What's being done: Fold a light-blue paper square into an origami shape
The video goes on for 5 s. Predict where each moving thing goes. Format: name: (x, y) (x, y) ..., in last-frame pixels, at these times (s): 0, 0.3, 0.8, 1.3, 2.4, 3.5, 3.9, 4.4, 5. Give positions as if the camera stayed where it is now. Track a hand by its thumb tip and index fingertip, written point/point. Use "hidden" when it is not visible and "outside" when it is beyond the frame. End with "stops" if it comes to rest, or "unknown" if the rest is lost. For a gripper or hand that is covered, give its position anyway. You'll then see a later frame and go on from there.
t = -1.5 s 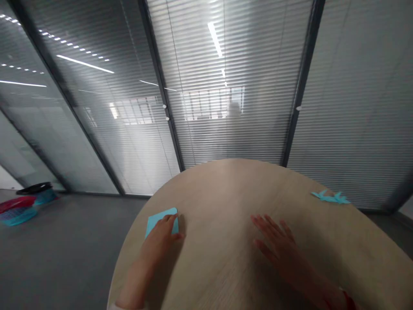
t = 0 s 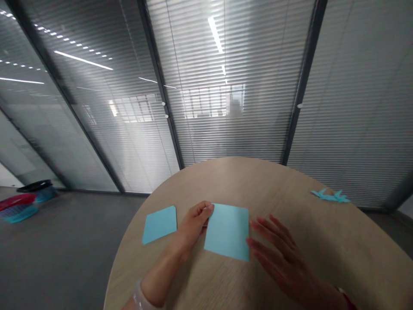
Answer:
light-blue paper square: (228, 231) (237, 239) (256, 250) (259, 254) (263, 259) (263, 242) (263, 243) (265, 242) (261, 243)
left hand: (217, 206)/(214, 216) (229, 213)/(226, 223) (255, 242)/(258, 249) (257, 253)/(262, 251) (257, 254)/(265, 257) (247, 234)/(242, 237) (246, 233)/(241, 239) (242, 222)/(246, 241) (251, 234)/(247, 249)
right hand: (264, 251)/(248, 242) (258, 266)/(248, 266) (258, 243)/(259, 238) (259, 240)/(265, 241) (259, 245)/(260, 250) (270, 230)/(272, 236) stops

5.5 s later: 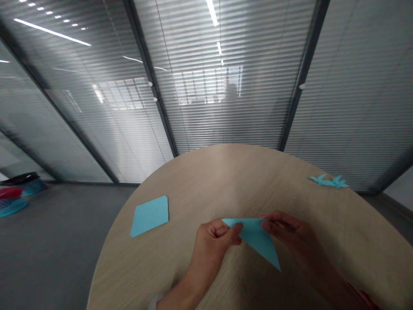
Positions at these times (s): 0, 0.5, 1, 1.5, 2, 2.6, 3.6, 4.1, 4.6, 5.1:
light-blue paper square: (256, 236) (241, 241) (241, 233) (244, 232) (245, 225) (248, 238) (246, 239) (247, 240) (246, 242) (243, 245)
left hand: (242, 223)/(240, 239) (232, 212)/(234, 233) (240, 218)/(235, 242) (246, 224)/(242, 250) (247, 227)/(249, 252) (241, 236)/(252, 233) (244, 229)/(249, 234) (236, 223)/(242, 222) (233, 219)/(238, 222) (219, 212)/(232, 224)
right hand: (262, 222)/(263, 225) (252, 237)/(256, 241) (253, 234)/(257, 237) (256, 230)/(259, 234) (259, 227)/(260, 231) (261, 227)/(254, 218) (259, 232)/(258, 235) (259, 232)/(259, 237) (259, 232)/(259, 237) (256, 238)/(257, 243)

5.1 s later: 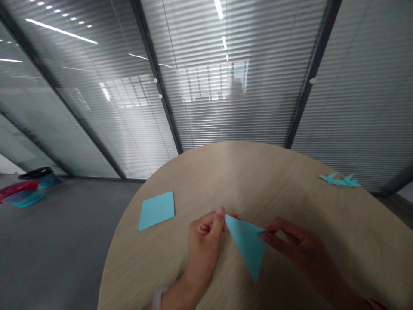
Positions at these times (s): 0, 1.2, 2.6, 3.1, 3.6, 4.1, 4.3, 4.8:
light-blue paper square: (249, 241) (273, 261) (269, 239) (263, 236) (264, 244) (263, 247) stops
left hand: (226, 208)/(238, 220) (267, 253)/(257, 276) (264, 249)/(268, 249) (256, 240)/(248, 232) (259, 243)/(261, 241) (259, 242)/(260, 254) (259, 240)/(260, 253) (260, 246)/(259, 253)
right hand: (262, 234)/(263, 240) (265, 229)/(279, 241) (264, 222)/(260, 229) (264, 234)/(260, 232) (263, 229)/(260, 230) (264, 230)/(261, 230) (264, 233)/(261, 226) (263, 233)/(264, 236)

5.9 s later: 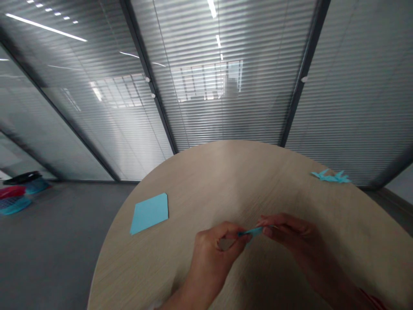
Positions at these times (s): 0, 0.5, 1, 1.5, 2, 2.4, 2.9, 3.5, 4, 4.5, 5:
light-blue paper square: (252, 232) (254, 228) (255, 233) (254, 232) (254, 237) (253, 240) (253, 241) (254, 242) (253, 242) (253, 242) (251, 239)
left hand: (245, 237)/(248, 237) (249, 238)/(246, 246) (262, 248)/(262, 252) (249, 249)/(247, 229) (255, 245)/(251, 229) (250, 238)/(248, 233) (247, 236)/(245, 232) (247, 235)/(245, 233) (220, 214)/(222, 198) (245, 233)/(242, 243) (252, 241)/(256, 252)
right hand: (263, 228)/(263, 226) (269, 225)/(268, 220) (264, 218)/(265, 220) (264, 241)/(250, 239) (255, 241)/(259, 254) (255, 239)/(256, 253) (256, 236)/(254, 248) (258, 237)/(255, 250) (256, 238)/(259, 257) (256, 235)/(254, 248) (255, 237)/(253, 251)

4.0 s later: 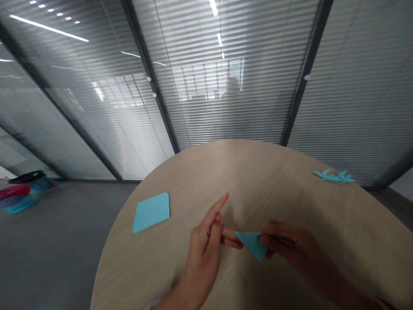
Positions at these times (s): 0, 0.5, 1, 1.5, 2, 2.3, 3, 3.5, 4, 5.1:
light-blue paper square: (254, 242) (254, 242) (253, 239) (252, 238) (257, 233) (261, 254) (262, 260) (255, 249) (258, 251) (247, 249)
left hand: (222, 214)/(223, 197) (247, 233)/(244, 242) (253, 240)/(258, 251) (259, 242)/(263, 270) (254, 247)/(249, 216) (253, 254)/(266, 250) (257, 253)/(265, 260) (255, 249)/(260, 252) (255, 253)/(259, 252) (240, 231)/(243, 247)
right hand: (258, 238)/(261, 256) (258, 235)/(256, 248) (257, 236)/(254, 251) (256, 236)/(257, 249) (260, 229)/(262, 239) (255, 240)/(258, 253) (262, 246)/(255, 248) (258, 243)/(253, 244) (259, 240)/(259, 251) (254, 246)/(255, 254)

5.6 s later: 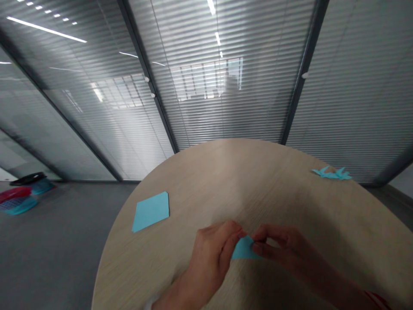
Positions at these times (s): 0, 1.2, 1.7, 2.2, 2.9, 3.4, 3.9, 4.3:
light-blue paper square: (245, 249) (253, 254) (256, 244) (242, 225) (244, 219) (244, 219) (244, 223) (246, 225)
left hand: (241, 232)/(244, 248) (254, 240)/(267, 234) (253, 239)/(249, 213) (238, 219)/(228, 217) (244, 232)/(245, 222) (244, 232)/(245, 225) (245, 234)/(244, 222) (241, 233)/(246, 228)
right hand: (252, 246)/(254, 255) (257, 230)/(263, 240) (260, 218)/(260, 201) (255, 235)/(257, 223) (255, 233)/(253, 226) (257, 234)/(251, 227) (259, 233)/(253, 230) (259, 232)/(254, 230)

